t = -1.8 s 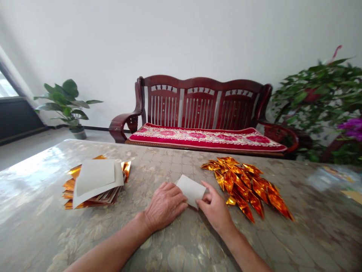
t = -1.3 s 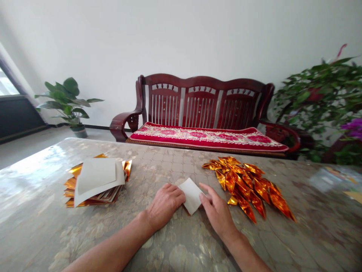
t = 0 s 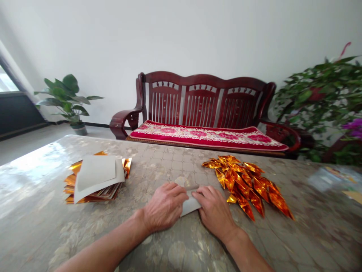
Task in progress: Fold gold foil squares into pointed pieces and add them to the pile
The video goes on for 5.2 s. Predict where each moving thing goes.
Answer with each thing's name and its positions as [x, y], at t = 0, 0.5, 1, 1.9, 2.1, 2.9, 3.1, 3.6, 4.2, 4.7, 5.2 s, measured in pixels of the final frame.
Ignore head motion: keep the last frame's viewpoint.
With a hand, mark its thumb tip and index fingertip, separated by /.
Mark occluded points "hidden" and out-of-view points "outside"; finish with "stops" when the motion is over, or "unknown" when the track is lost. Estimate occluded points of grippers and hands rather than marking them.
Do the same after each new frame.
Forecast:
gold foil sheet with white backing: [189, 203] [190, 198] stops
left hand: [185, 205]/[188, 202] [185, 204]/[181, 205] [180, 197]/[178, 202] [177, 196]/[173, 201] [176, 196]/[173, 201] [180, 198]/[180, 198] [184, 206]/[188, 203] [184, 208]/[186, 207] [185, 209]/[185, 211] [190, 219]/[191, 208] [190, 224]/[189, 213]
right hand: [202, 202]/[192, 196] [202, 202]/[196, 195] [201, 191]/[198, 196] [197, 192]/[200, 197] [197, 192]/[200, 196] [197, 192]/[200, 196] [197, 192]/[200, 196] [199, 191]/[200, 195] [200, 190]/[202, 190] [198, 190]/[202, 191] [199, 190]/[200, 193]

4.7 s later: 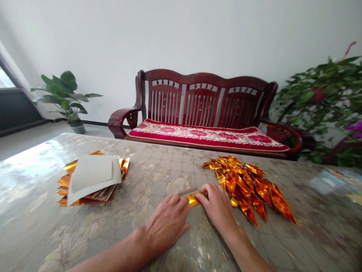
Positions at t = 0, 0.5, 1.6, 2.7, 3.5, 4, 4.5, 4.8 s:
gold foil sheet with white backing: [191, 199] [189, 199] [185, 202] [182, 201] stops
left hand: [189, 223]/[191, 211] [190, 228]/[189, 216] [175, 226]/[181, 217] [176, 211]/[182, 211] [179, 208]/[180, 208] [176, 204]/[179, 206] [179, 205]/[178, 207] [179, 204]/[177, 207]
right hand: [199, 192]/[202, 193] [199, 192]/[200, 195] [198, 192]/[202, 191] [186, 209]/[183, 206] [187, 203]/[187, 209] [183, 207]/[183, 208] [184, 204]/[182, 205] [183, 204]/[182, 205]

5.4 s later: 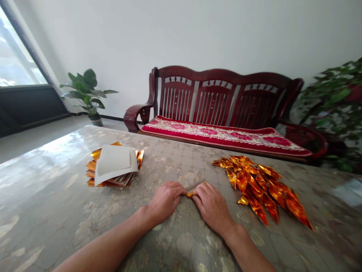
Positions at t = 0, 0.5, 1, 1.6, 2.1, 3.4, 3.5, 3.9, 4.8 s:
left hand: [178, 193]/[188, 197] [179, 195]/[190, 198] [178, 193]/[190, 194] [178, 192]/[190, 192] [177, 193]/[191, 192] [184, 202]/[188, 198] [184, 202]/[188, 198] [184, 202]/[189, 199] [187, 204]/[189, 202]
right hand: [193, 195]/[195, 199] [193, 195]/[194, 198] [193, 191]/[194, 197] [195, 191]/[195, 196] [196, 190]/[195, 195] stops

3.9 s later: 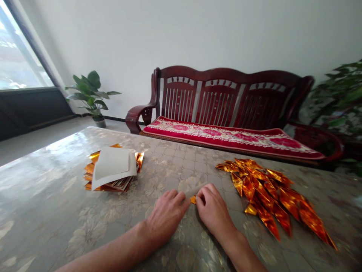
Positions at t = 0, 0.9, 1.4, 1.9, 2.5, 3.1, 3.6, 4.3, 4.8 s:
gold foil sheet with white backing: [192, 199] [194, 198] [195, 197] [201, 196] [203, 204] [203, 205] [204, 206] [203, 208] [203, 210]
left hand: [185, 210]/[190, 206] [188, 212]/[190, 210] [192, 212]/[194, 209] [189, 210]/[195, 208] [199, 216]/[194, 220] [202, 216]/[205, 209] [204, 220]/[206, 215] [203, 225]/[205, 209] [204, 222]/[204, 208]
right hand: [201, 195]/[199, 201] [200, 196]/[199, 201] [200, 199]/[199, 198] [222, 192]/[216, 190] [211, 194]/[212, 197] [210, 194]/[208, 189] [209, 194]/[208, 196] [208, 195]/[207, 197] [206, 195]/[205, 199]

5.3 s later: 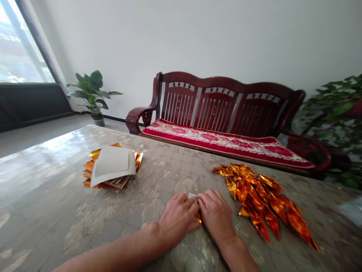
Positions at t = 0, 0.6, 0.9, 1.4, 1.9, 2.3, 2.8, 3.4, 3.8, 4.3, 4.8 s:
right hand: [201, 197]/[199, 202] [202, 201]/[197, 202] [203, 203]/[197, 205] [203, 202]/[197, 203] [203, 203]/[198, 205] [204, 202]/[197, 196] [206, 203]/[200, 195] [204, 203]/[197, 199] stops

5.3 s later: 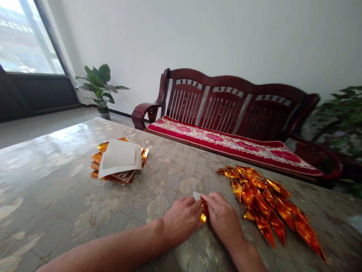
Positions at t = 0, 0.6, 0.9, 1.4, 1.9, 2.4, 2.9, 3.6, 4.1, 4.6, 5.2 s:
gold foil sheet with white backing: [203, 209] [203, 210] [204, 210] [205, 210] [204, 211] [204, 211] [201, 207] [197, 202] [197, 203] [196, 202] [197, 205]
left hand: [202, 222]/[201, 216] [203, 221]/[201, 218] [205, 220]/[202, 218] [203, 221]/[202, 216] [202, 221]/[201, 213] [202, 221]/[200, 211] [199, 224]/[196, 223] [191, 209]/[190, 210] [190, 200]/[192, 194] [190, 199]/[187, 190] [191, 200]/[188, 201]
right hand: [209, 201]/[199, 195] [207, 202]/[199, 200] [209, 201]/[199, 197] [210, 200]/[199, 195] [208, 201]/[200, 196] [208, 203]/[203, 198] [208, 203]/[204, 203] [206, 204]/[205, 209] [205, 200]/[201, 194] [206, 200]/[199, 192] [205, 201]/[204, 204]

